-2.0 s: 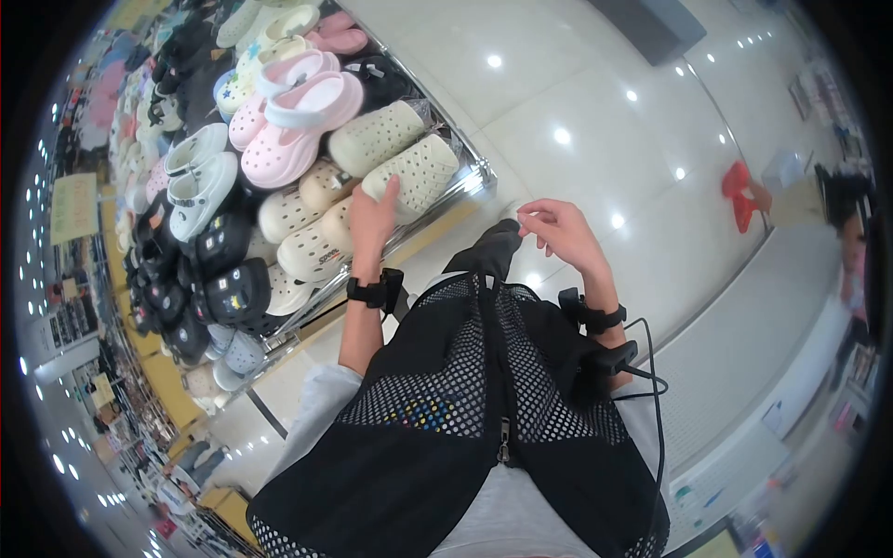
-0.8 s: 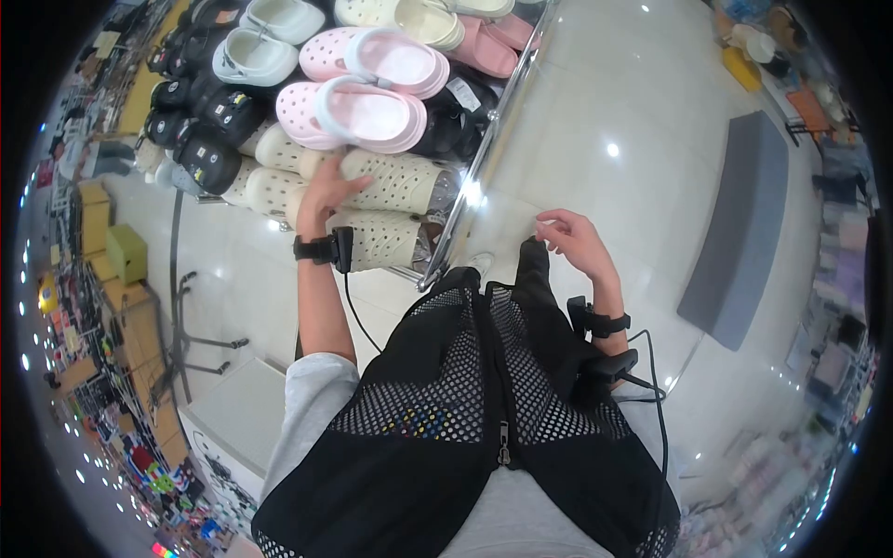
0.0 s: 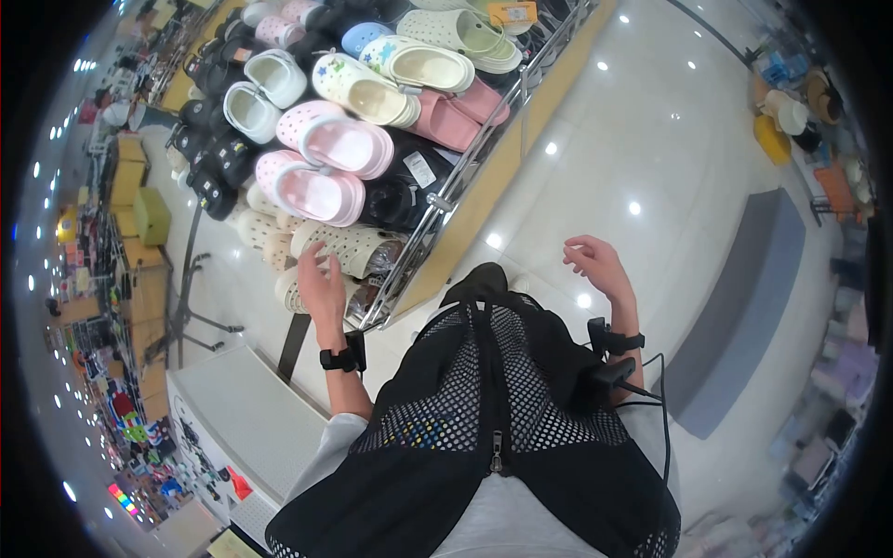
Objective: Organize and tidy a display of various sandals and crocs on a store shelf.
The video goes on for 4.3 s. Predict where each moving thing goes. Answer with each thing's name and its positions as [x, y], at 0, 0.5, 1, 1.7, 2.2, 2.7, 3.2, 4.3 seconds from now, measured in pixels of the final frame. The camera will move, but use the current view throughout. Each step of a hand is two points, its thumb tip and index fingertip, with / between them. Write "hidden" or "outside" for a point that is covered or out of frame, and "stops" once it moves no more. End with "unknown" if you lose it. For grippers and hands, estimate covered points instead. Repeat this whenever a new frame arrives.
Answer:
left hand: [334, 251]/[323, 240] [427, 120]/[420, 106] outside outside outside outside outside outside
right hand: [568, 246]/[567, 241] [569, 161]/[571, 158] [543, 41]/[545, 37] outside outside outside outside outside

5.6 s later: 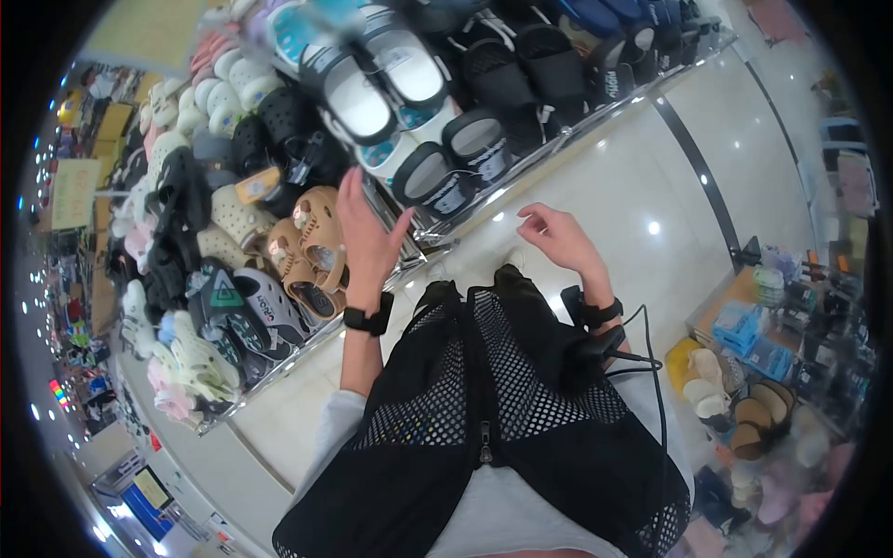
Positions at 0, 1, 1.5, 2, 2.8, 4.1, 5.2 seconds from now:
left hand: [408, 206]/[360, 165] [448, 165]/[426, 129] [457, 163]/[418, 98] [617, 72]/[606, 23] [640, 50]/[632, 8] [707, 20]/outside [716, 20]/outside
right hand: [520, 232]/[522, 218] [621, 151]/[618, 144] [662, 50]/[670, 23] [644, 58]/[633, 16] [732, 50]/[728, 35] unknown

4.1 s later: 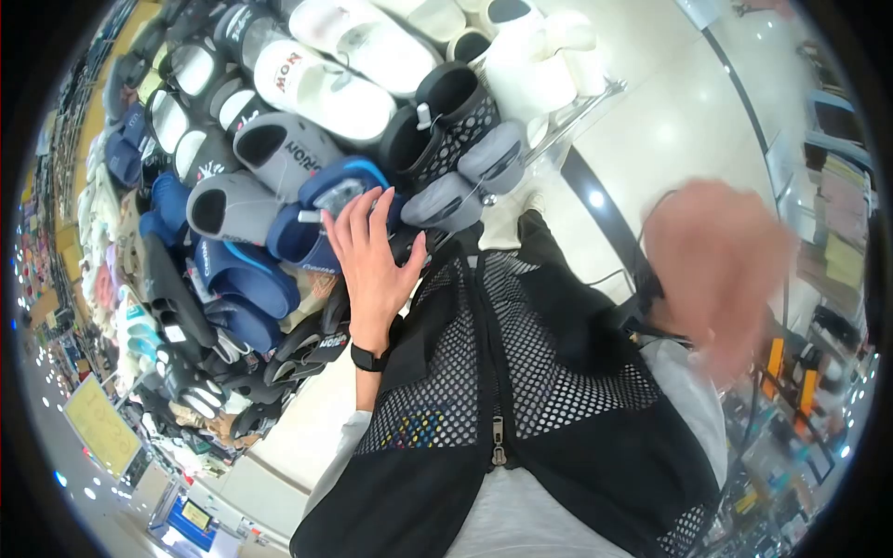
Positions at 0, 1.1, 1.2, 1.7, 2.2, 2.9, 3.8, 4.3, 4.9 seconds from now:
pair of white platform slides: hidden outside outside outside outside outside [440, 55] [438, 26] [463, 66]
left hand: [415, 235]/[391, 185] [548, 90]/[483, 27] [549, 90]/[480, 29] [544, 76]/[484, 31] [554, 70]/[487, 24] outside outside outside outside
right hand: [685, 362]/[696, 341] [589, 74]/[582, 12] [585, 72]/[577, 11] [594, 53]/[558, 24] [596, 39]/[562, 34] outside outside outside outside

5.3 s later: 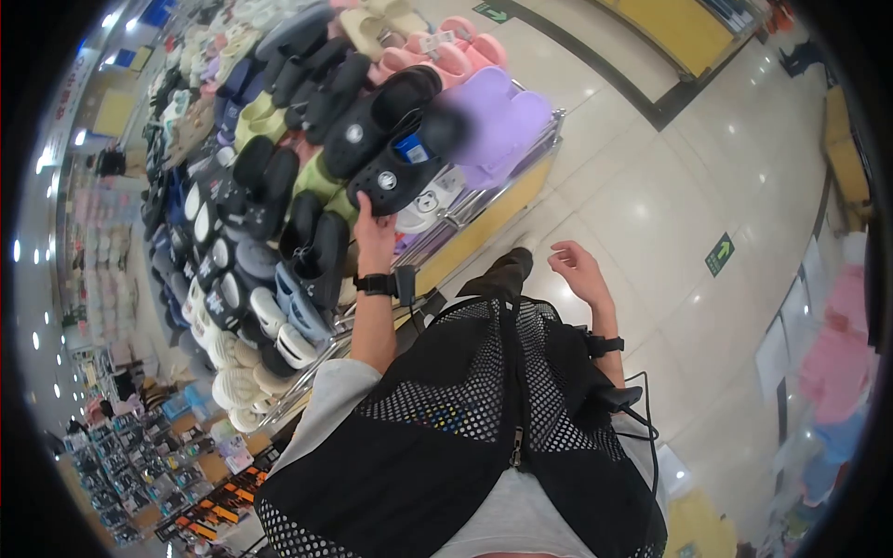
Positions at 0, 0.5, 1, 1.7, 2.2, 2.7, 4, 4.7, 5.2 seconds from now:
black clog with round logo and blue tag: [405, 165] [414, 161] [423, 142] [423, 142] [423, 142] [423, 142] [423, 142] hidden hidden
pair of lavender slides: [495, 126] [495, 126] [495, 126] [496, 113] [500, 106] stops
left hand: [364, 185]/[378, 183] [361, 195]/[374, 198] [467, 196]/[479, 205] [520, 134]/[525, 148] [539, 91]/[545, 101] [500, 27]/[496, 35] [404, 3]/[380, 3] outside outside
right hand: [553, 255]/[556, 244] [608, 175]/[608, 169] [552, 97]/[557, 102] [539, 109]/[540, 117] [515, 28]/[523, 36] [453, 25]/[474, 26] outside outside outside

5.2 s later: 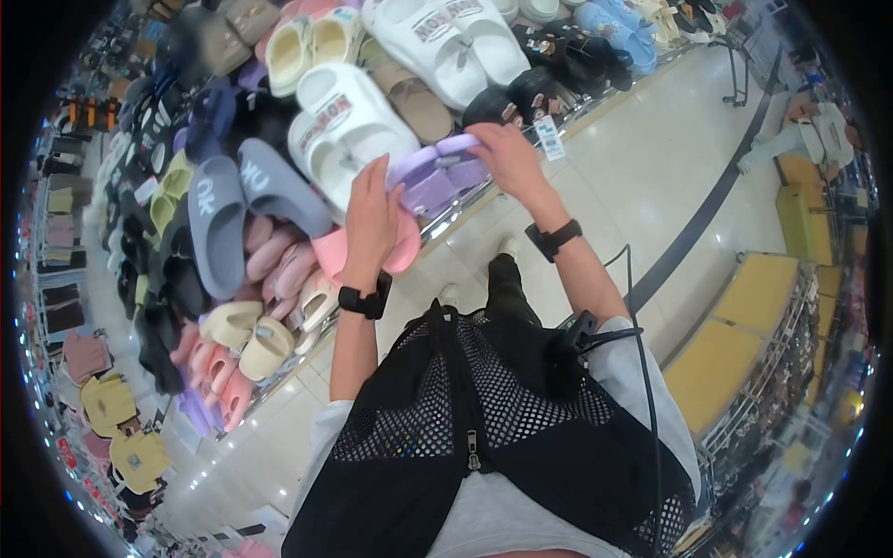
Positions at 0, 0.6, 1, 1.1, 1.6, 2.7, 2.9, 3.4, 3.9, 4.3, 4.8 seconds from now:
left hand: [398, 182]/[389, 154] [399, 155]/[395, 147] [399, 157]/[393, 148] [399, 154]/[395, 135] [591, 59]/[591, 48] [626, 36]/[618, 27] [656, 25]/[651, 16] [692, 37]/[680, 35] [682, 23]/[675, 27] [680, 21]/[670, 28] [697, 30]/[687, 39]
right hand: [471, 147]/[472, 125] [490, 147]/[482, 127] [569, 91]/[563, 87] [587, 84]/[581, 83] [653, 68]/[654, 71] [664, 75]/[654, 73] [681, 75]/[675, 74] [709, 67]/[705, 67] [720, 23]/[713, 28] [704, 6]/[710, 18] [708, 9]/[714, 26]

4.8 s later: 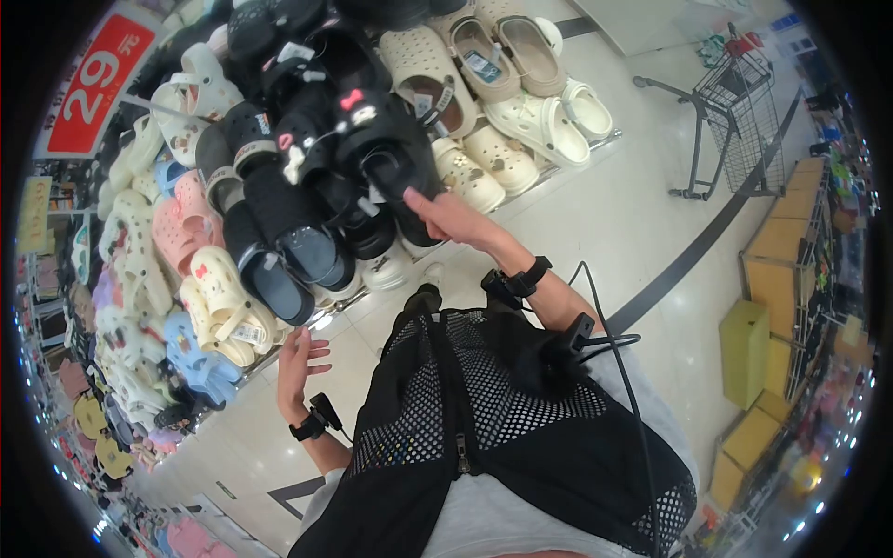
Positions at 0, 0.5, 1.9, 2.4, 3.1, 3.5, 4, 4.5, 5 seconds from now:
left hand: [301, 322]/[307, 325] [488, 237]/[480, 241] [576, 141]/[568, 150] [574, 50]/[553, 39] outside outside outside outside/[476, 1] outside
right hand: [403, 195]/[436, 232] [597, 189]/[597, 208] [599, 125]/[603, 134] [606, 65]/[611, 74] [586, 27]/[589, 33] outside outside outside outside

